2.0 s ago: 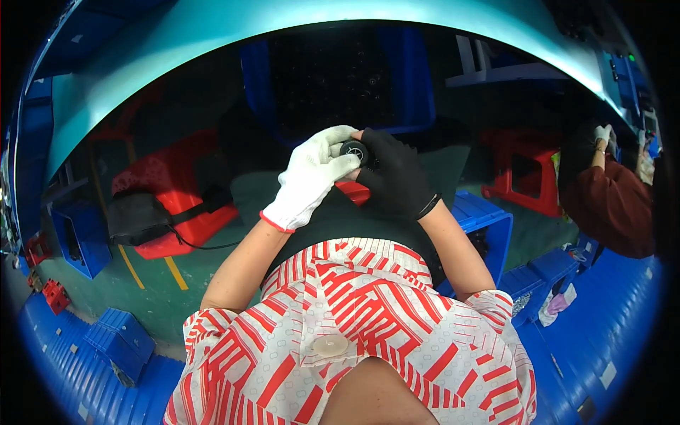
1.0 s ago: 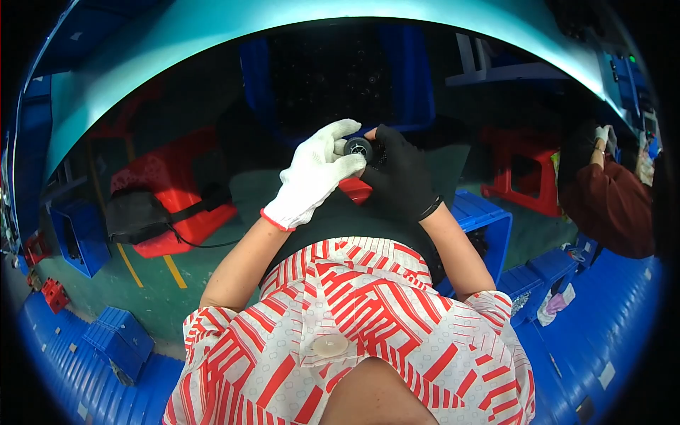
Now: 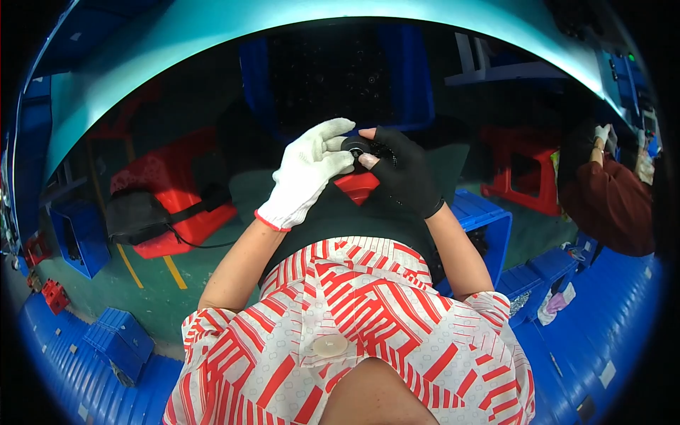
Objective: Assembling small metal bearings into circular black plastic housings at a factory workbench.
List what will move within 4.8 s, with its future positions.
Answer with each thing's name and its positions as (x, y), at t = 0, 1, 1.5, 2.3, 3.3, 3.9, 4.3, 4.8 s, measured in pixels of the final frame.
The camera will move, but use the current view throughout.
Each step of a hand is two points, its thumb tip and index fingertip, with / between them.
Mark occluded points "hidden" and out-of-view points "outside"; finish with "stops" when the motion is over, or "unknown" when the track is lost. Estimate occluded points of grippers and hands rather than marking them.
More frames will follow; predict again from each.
left hand: (352, 156)/(348, 124) (353, 149)/(347, 124) (352, 153)/(348, 129) (354, 156)/(349, 128) (348, 147)/(347, 129) (348, 147)/(352, 130) (346, 145)/(349, 129) (343, 139)/(353, 128)
right hand: (364, 161)/(363, 134) (355, 165)/(354, 136) (355, 165)/(350, 134) (352, 170)/(351, 140) (358, 171)/(352, 135) (356, 163)/(352, 137) (362, 155)/(353, 128) (371, 146)/(361, 125)

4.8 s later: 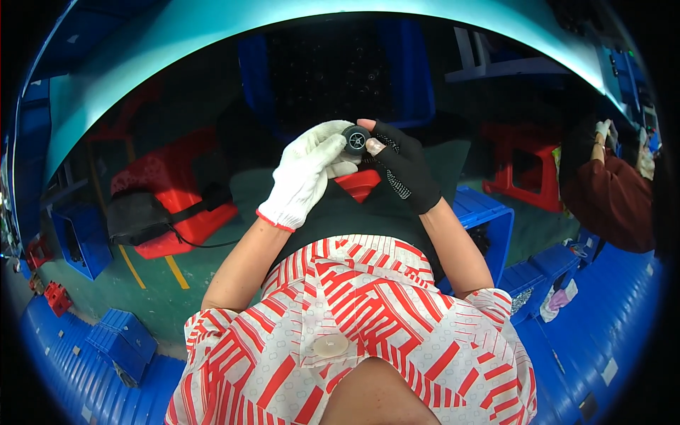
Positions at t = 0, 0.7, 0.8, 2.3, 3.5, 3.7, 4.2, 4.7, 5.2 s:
black toy wheel with chrome hub: (356, 140) (351, 143) (351, 143) (355, 139) outside stops
black ring-shaped tire: hidden hidden hidden hidden hidden hidden outside (362, 104) (337, 138)
left hand: (342, 136)/(352, 125) (346, 148)/(350, 120) (347, 149)/(350, 119) (335, 129)/(350, 119) (237, 19)/outside (238, 25)/outside (247, 14)/outside (346, 105)/(343, 76) (341, 133)/(343, 103)
right hand: (371, 143)/(361, 122) (362, 162)/(362, 130) (361, 162)/(361, 129) (357, 158)/(359, 120) outside unknown

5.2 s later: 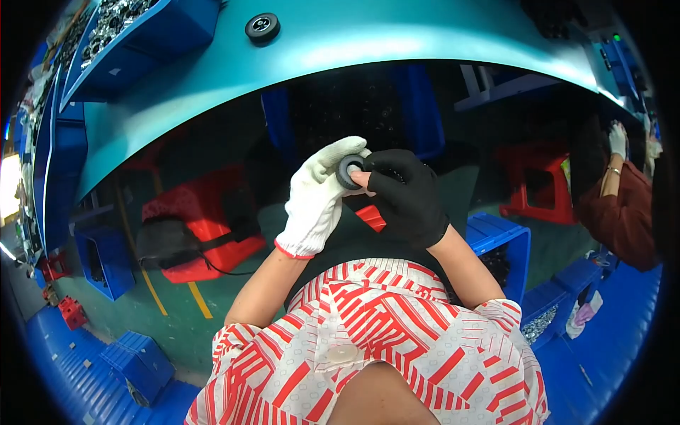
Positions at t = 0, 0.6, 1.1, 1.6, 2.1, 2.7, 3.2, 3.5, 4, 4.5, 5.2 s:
black ring-shaped tire: (353, 172) (352, 175) (354, 164) (355, 154) (347, 153) (359, 169) (368, 163) (366, 165) (366, 167) (363, 166) (360, 175)
small chrome hub: outside outside outside outside outside (362, 168) (373, 162) (373, 162) (374, 165) (368, 166) hidden
left hand: (356, 168)/(357, 141) (355, 170)/(359, 142) (360, 155)/(363, 136) (360, 145)/(363, 124) (350, 142)/(358, 121) (360, 162)/(360, 137) (357, 162)/(369, 145) (353, 164)/(361, 147) (353, 165)/(361, 148) (360, 172)/(357, 148) (367, 183)/(358, 155)
right hand: (366, 186)/(356, 174) (363, 192)/(358, 183) (431, 96)/(450, 62) outside outside (372, 184)/(368, 157) (378, 178)/(376, 153) (379, 176)/(379, 152) (382, 177)/(380, 153) (379, 180)/(377, 161) (375, 182)/(368, 161)

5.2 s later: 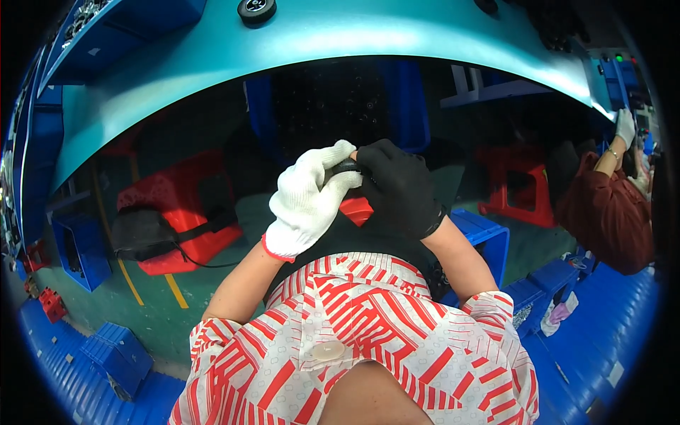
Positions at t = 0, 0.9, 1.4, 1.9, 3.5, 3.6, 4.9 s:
left hand: (354, 179)/(347, 148) (348, 170)/(341, 139) (352, 183)/(345, 147) (348, 169)/(343, 150) (344, 165)/(344, 149) (344, 165)/(344, 149) (337, 160)/(346, 151)

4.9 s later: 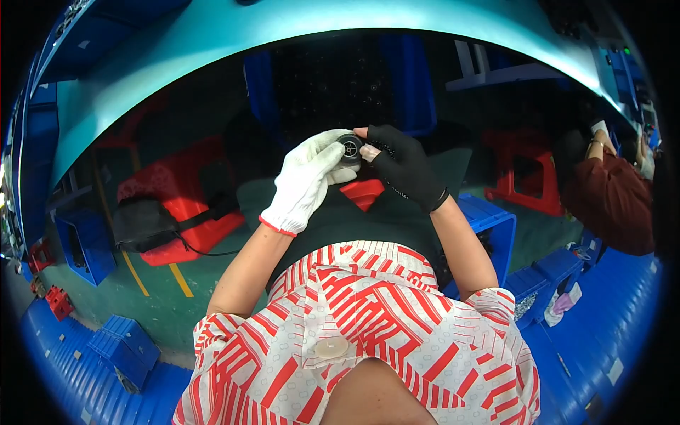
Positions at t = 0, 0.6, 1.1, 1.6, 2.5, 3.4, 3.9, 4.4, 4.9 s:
black ring-shaped tire: (350, 149) (344, 147) (342, 145) (345, 145) (342, 121) outside outside hidden hidden
small chrome hub: (350, 149) (344, 147) (342, 147) (346, 144) (338, 121) outside outside hidden hidden
black ring-shaped tire: hidden hidden hidden hidden outside outside (362, 145) (351, 150) (351, 145)
left hand: (340, 143)/(349, 134) (344, 142)/(349, 127) (341, 142)/(347, 130) (344, 151)/(344, 123) (328, 136)/(343, 112) (332, 141)/(348, 122) (340, 140)/(344, 123) (333, 150)/(337, 129) (301, 142)/(296, 119)
right hand: (364, 155)/(357, 135) (362, 151)/(356, 128) (354, 162)/(353, 138) (361, 165)/(357, 138) (347, 145)/(355, 100) outside (362, 171)/(367, 113) (354, 175)/(355, 126) (374, 135)/(341, 134)

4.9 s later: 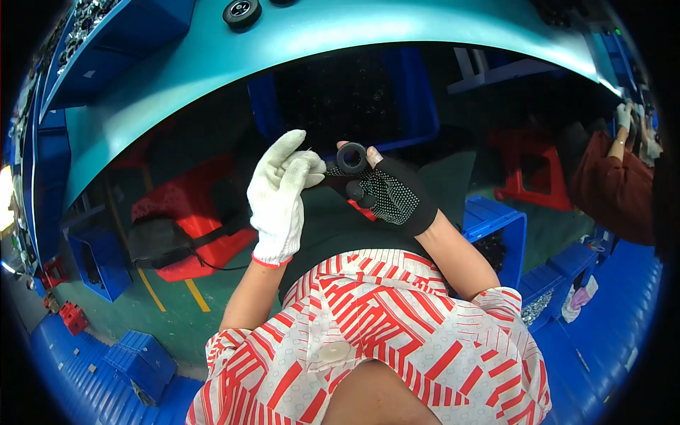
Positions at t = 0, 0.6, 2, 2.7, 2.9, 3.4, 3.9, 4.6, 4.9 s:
black ring-shaped tire: (352, 158) (353, 161) (345, 167) stops
left hand: (303, 158)/(298, 135) (303, 162)/(298, 139) (315, 169)/(309, 146) unknown
right hand: (374, 147)/(343, 147) (373, 146)/(342, 151) (350, 190)/(355, 137) (349, 191)/(352, 139) (349, 191)/(351, 142) (352, 186)/(346, 143) (346, 188)/(347, 147) stops

